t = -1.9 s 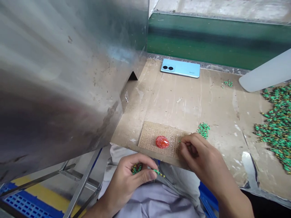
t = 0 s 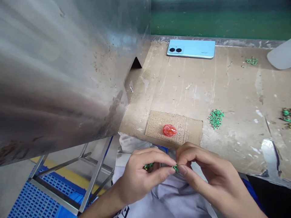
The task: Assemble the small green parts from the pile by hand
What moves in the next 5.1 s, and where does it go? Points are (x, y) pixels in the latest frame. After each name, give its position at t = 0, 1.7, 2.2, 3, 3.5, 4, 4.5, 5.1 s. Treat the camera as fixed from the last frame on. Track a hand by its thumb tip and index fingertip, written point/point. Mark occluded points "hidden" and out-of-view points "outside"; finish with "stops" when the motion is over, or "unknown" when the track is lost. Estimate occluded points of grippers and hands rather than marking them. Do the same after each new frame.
handful of green and gold parts: (148, 167) (152, 167) hidden hidden (167, 171) (165, 169) (159, 164) (155, 156)
tiny green pin: hidden hidden hidden hidden (187, 168) (183, 161) (180, 154) (175, 130)
left hand: (177, 170)/(178, 168) (171, 168)/(177, 168) unknown
right hand: (178, 165)/(181, 174) (185, 173)/(175, 173) (260, 118)/(257, 116) (211, 157)/(205, 157) (195, 173)/(188, 169) (193, 170)/(185, 170) (185, 153)/(183, 157) (178, 133)/(177, 136)

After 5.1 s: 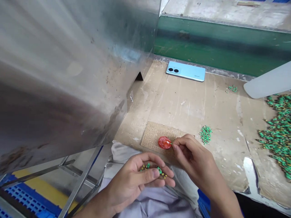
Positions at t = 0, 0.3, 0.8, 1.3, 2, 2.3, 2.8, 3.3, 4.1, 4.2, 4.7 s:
handful of green and gold parts: (151, 169) (146, 166) (144, 166) (144, 167) (141, 176) (142, 175) (148, 174) (156, 166) (148, 163) (146, 165) (145, 166)
green and gold body piece: (161, 173) (160, 173) (160, 176) (162, 173) (167, 179) (167, 177) (174, 173) hidden hidden hidden hidden
tiny green pin: (171, 143) (172, 142) (185, 143) (183, 142) (172, 177) (175, 173) (178, 159) (181, 150) (185, 139) (186, 139) (183, 141)
left hand: (165, 169)/(163, 167) (160, 163)/(162, 169) (164, 168)/(162, 169) (167, 170)/(164, 168) (173, 182)/(169, 178) (172, 181)/(168, 178) (172, 174)/(168, 176) (162, 171)/(164, 163) (159, 163)/(161, 159) (160, 165)/(160, 164) (159, 159)/(163, 162)
right hand: (174, 146)/(172, 149) (173, 147)/(172, 149) (189, 144)/(188, 148) (187, 143)/(187, 148) (175, 177)/(174, 184) (177, 175)/(176, 179) (181, 163)/(180, 164) unknown

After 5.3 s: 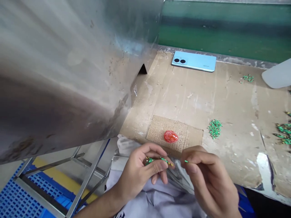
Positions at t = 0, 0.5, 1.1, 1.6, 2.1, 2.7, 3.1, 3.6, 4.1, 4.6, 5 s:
handful of green and gold parts: (149, 160) (149, 160) (148, 160) (149, 166) (150, 168) (151, 170) (151, 172) (150, 173) (165, 164) hidden hidden
green and gold body piece: (166, 161) (169, 160) (170, 165) (173, 172) (174, 176) (175, 177) (176, 179) (175, 173) outside hidden hidden
tiny green pin: (186, 161) (176, 158) (174, 170) hidden hidden hidden hidden hidden hidden hidden hidden
left hand: (172, 161)/(167, 158) (173, 165)/(173, 160) (172, 164)/(166, 156) (178, 174)/(177, 169) (178, 174)/(177, 176) (178, 177)/(177, 179) (176, 177)/(176, 180) (172, 173)/(176, 172) (173, 171)/(178, 161) (175, 161)/(174, 161) (172, 157)/(170, 162)
right hand: (189, 163)/(187, 165) (178, 162)/(177, 164) (175, 172)/(175, 177) (176, 169)/(177, 177) (174, 171)/(174, 179) (177, 179)/(177, 182) (176, 183)/(176, 183) (183, 179)/(177, 180) (276, 146)/(287, 145) (223, 127)/(219, 126) (223, 127)/(221, 130)

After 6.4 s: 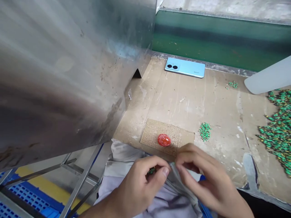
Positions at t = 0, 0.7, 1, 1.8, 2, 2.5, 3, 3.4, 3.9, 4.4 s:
handful of green and gold parts: (151, 171) (152, 165) (153, 161) (151, 166) (150, 166) (148, 166) (147, 164) hidden hidden hidden
green and gold body piece: hidden hidden hidden (160, 165) (160, 167) (158, 166) (162, 167) (161, 172) (165, 174) (166, 176)
tiny green pin: hidden (170, 142) (170, 140) (185, 140) (183, 140) (183, 139) (192, 146) (170, 171) (171, 174) hidden
left hand: (166, 168)/(171, 173) (162, 164)/(163, 169) (163, 163)/(165, 166) (166, 168)/(170, 173) (166, 170)/(171, 174) (166, 168)/(165, 171) (166, 169)/(165, 166) (171, 178)/(165, 170) (169, 177)/(164, 171) (170, 180)/(169, 178)
right hand: (178, 162)/(177, 167) (174, 144)/(171, 145) (175, 144)/(172, 145) (188, 142)/(187, 145) (185, 140)/(185, 144) (186, 140)/(185, 143) (193, 151)/(192, 153) (171, 175)/(170, 177) (174, 176)/(172, 179) (169, 176)/(172, 184)

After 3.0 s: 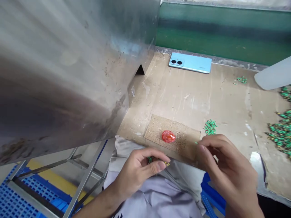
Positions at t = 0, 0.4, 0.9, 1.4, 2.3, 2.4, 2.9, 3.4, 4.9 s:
handful of green and gold parts: (151, 160) hidden hidden hidden hidden hidden hidden hidden (161, 163)
green and gold body piece: (166, 163) (165, 168) (169, 170) (170, 171) (170, 177) (169, 178) (169, 179) (172, 182) outside
tiny green pin: (197, 143) (174, 167) (175, 170) hidden hidden hidden hidden hidden hidden
left hand: (170, 165)/(169, 162) (175, 174)/(169, 166) (172, 173)/(168, 167) (174, 176)/(173, 174) (177, 181)/(173, 179) (177, 181)/(173, 180) (179, 183)/(170, 182) (180, 185)/(175, 177) (167, 166)/(173, 159)
right hand: (197, 148)/(197, 150) (175, 171)/(174, 173) (178, 172)/(176, 175) (173, 172)/(176, 180) (173, 182)/(171, 183) (173, 183)/(170, 183) (171, 185)/(170, 185) (178, 187)/(175, 189) (290, 147)/outside

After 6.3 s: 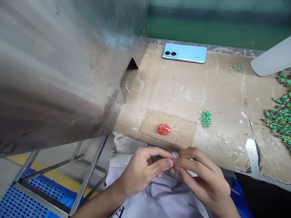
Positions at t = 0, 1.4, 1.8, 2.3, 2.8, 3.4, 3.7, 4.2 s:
handful of green and gold parts: (155, 159) (160, 160) (154, 158) (149, 153) (147, 156) (149, 155) (149, 156) (147, 159)
tiny green pin: hidden (177, 158) (173, 130) (169, 131) (194, 125) (184, 129) stops
left hand: (179, 161)/(178, 166) (173, 162)/(176, 161) (168, 160)/(169, 153) (164, 157)/(166, 152) (167, 158)/(165, 151) (170, 158)/(166, 156) (172, 161)/(165, 160) (177, 172)/(165, 159)
right hand: (179, 166)/(173, 165) (181, 159)/(179, 162) (176, 133)/(174, 136) (172, 132)/(171, 136) (193, 129)/(193, 132) (187, 130)/(187, 135) (186, 130)/(184, 135) (185, 132)/(186, 136)

